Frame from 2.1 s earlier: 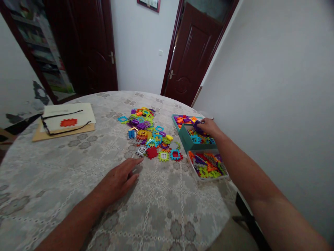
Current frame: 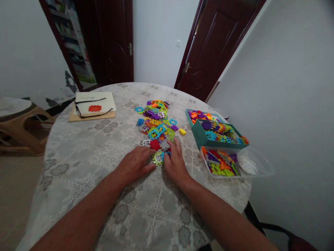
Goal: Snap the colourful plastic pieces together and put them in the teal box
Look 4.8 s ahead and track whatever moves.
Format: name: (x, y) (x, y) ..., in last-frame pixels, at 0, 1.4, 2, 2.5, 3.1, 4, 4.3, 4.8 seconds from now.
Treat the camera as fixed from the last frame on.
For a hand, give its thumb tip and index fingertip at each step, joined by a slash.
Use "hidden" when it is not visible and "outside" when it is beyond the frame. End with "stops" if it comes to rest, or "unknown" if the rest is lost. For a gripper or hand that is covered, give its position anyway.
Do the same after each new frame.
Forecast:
light blue square frame piece: (168, 151) (159, 157) (160, 156) (156, 159) (155, 164) stops
lime piece with white window: (158, 159) hidden (151, 160) (152, 159) (153, 165) stops
left hand: (153, 165)/(156, 153) (154, 161)/(155, 154) (148, 163)/(149, 164) (150, 164)/(152, 162) (152, 166)/(156, 163) (153, 165)/(158, 158) (154, 164)/(159, 158) (153, 165)/(158, 161)
right hand: (167, 155)/(166, 142) (177, 145)/(175, 138) (164, 159)/(161, 150) (162, 163)/(159, 160) (173, 153)/(169, 143) (172, 154)/(172, 153) (164, 160)/(160, 159) (177, 149)/(178, 145)

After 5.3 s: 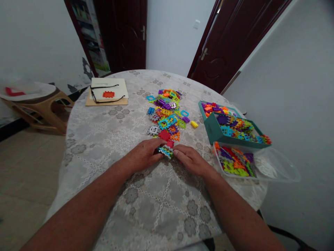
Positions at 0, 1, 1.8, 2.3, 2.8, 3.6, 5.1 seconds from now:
light blue square frame piece: (165, 153) (165, 153) (166, 152) (165, 151) (202, 128) (218, 118) hidden
lime piece with white window: (164, 154) (164, 154) (165, 154) (164, 152) (201, 129) hidden hidden
red square piece: (164, 135) (170, 139) (174, 145) (171, 147) hidden hidden hidden
grey piece with white window: (153, 130) (153, 130) (153, 130) (153, 130) (151, 132) (147, 134) (148, 133)
lime piece with white window: hidden (165, 139) (165, 139) (165, 139) (165, 139) (165, 139) (163, 148)
left hand: (163, 155)/(167, 149) (163, 155)/(167, 152) (162, 154)/(164, 152) (163, 153)/(171, 144) (161, 145)/(163, 134) (149, 135)/(150, 131) (159, 149)/(161, 150)
right hand: (174, 151)/(171, 159) (178, 148)/(180, 145) (180, 148)/(178, 148) (170, 159)/(165, 146) (203, 130)/(205, 123) (226, 115)/(224, 114) (173, 140)/(171, 133)

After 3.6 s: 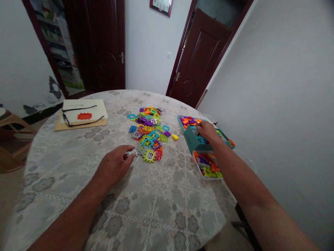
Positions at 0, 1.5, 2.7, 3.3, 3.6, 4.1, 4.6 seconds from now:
lime piece with white window: (149, 156) (148, 165) (142, 163) (142, 162) (143, 165) (146, 165) (147, 166)
pinkish red square piece: (159, 154) (155, 156) hidden (157, 158) (157, 158) (159, 158) (151, 164)
left hand: (134, 154)/(135, 150) (145, 167)/(147, 167) (138, 163)/(140, 164) (137, 165)/(142, 160) (139, 167)/(143, 165) (145, 168)/(146, 167) (144, 168)/(148, 163)
right hand: (200, 127)/(199, 126) (157, 155)/(155, 149) (150, 157)/(148, 148) (151, 158)/(149, 157) (152, 160)/(148, 160) (162, 158)/(166, 158) (153, 169)/(153, 168)

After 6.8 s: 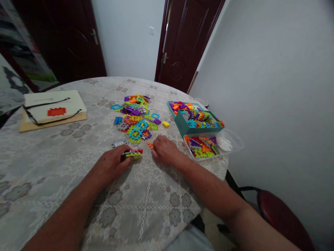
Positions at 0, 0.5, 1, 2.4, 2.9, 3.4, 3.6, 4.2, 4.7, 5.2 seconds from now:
grey piece with white window: (118, 144) (118, 144) (118, 144) (122, 144) (120, 146) (129, 148) (131, 151) (128, 148) stops
lime piece with white window: (134, 155) (134, 154) (136, 156) (217, 119) hidden hidden hidden hidden hidden hidden
orange toothed piece: (150, 145) (186, 139) hidden hidden hidden hidden hidden hidden hidden hidden
purple toothed piece: (147, 135) (147, 135) (147, 135) (147, 135) (147, 135) (148, 136) (151, 135) (129, 144) (126, 148) (126, 149)
light blue square frame piece: (135, 135) (135, 135) (135, 135) (135, 135) (135, 135) (135, 135) (135, 135) (135, 135) (136, 139) (129, 143)
left hand: (134, 157)/(132, 155) (134, 156)/(134, 153) (135, 158)/(136, 156) (118, 146)/(117, 144) (112, 151)/(114, 142) (122, 154)/(129, 142) (122, 155)/(130, 140) (121, 155)/(127, 138) (124, 154)/(127, 151) (123, 154)/(125, 148)
right hand: (154, 151)/(155, 148) (189, 144)/(189, 144) (148, 164)/(145, 150) (219, 119)/(216, 117) (157, 147)/(153, 143) (144, 139)/(146, 133) (150, 134)/(149, 130) (138, 148)/(129, 143) (137, 142)/(135, 134) (135, 145)/(129, 142)

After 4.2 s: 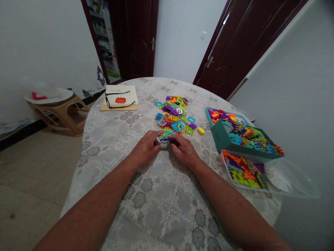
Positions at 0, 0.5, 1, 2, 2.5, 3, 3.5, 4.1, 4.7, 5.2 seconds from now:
grey piece with white window: (163, 143) (163, 145) (163, 144) (162, 145) (164, 146) (161, 145) (164, 146) (162, 146) (177, 143) (260, 131)
purple toothed piece: (166, 139) (162, 142) (162, 142) (161, 143) (163, 144) (159, 143) (162, 145) (163, 144) (179, 140) (263, 129)
light blue square frame piece: (169, 134) (171, 136) (165, 139) (163, 142) (163, 142) (161, 141) (165, 143) (163, 143) (180, 138) (265, 127)
left hand: (157, 147)/(165, 133) (159, 146)/(162, 145) (158, 147)/(161, 142) (158, 147)/(162, 144) (159, 147)/(164, 140) (157, 146)/(158, 145) (159, 148)/(162, 145) (159, 147)/(163, 136) (165, 147)/(167, 135) (164, 148)/(165, 143)
right hand: (173, 145)/(166, 139) (171, 139)/(171, 131) (171, 142)/(167, 137) (175, 143)/(174, 144) (170, 142)/(166, 142) (170, 143)/(170, 142) (175, 138)/(174, 142) (165, 148)/(164, 139) (182, 144)/(180, 136) (265, 132)/(264, 124)

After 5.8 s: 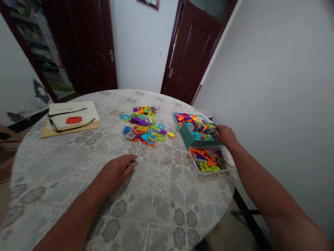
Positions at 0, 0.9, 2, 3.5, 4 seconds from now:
small yellow block: (171, 135) (171, 135) (150, 145) (153, 150) (193, 112)
small purple block: (163, 132) (163, 132) (154, 141) (149, 151) (189, 113)
light blue square frame piece: (148, 138) (148, 138) (147, 155) (147, 170) (147, 170)
left hand: (135, 164)/(138, 159) (135, 165)/(138, 159) (131, 164)/(133, 151) (135, 169)/(139, 159) (133, 167)/(137, 157)
right hand: (216, 131)/(214, 130) (205, 132)/(202, 130) (150, 143)/(151, 138) (151, 152)/(147, 150) (188, 115)/(188, 115)

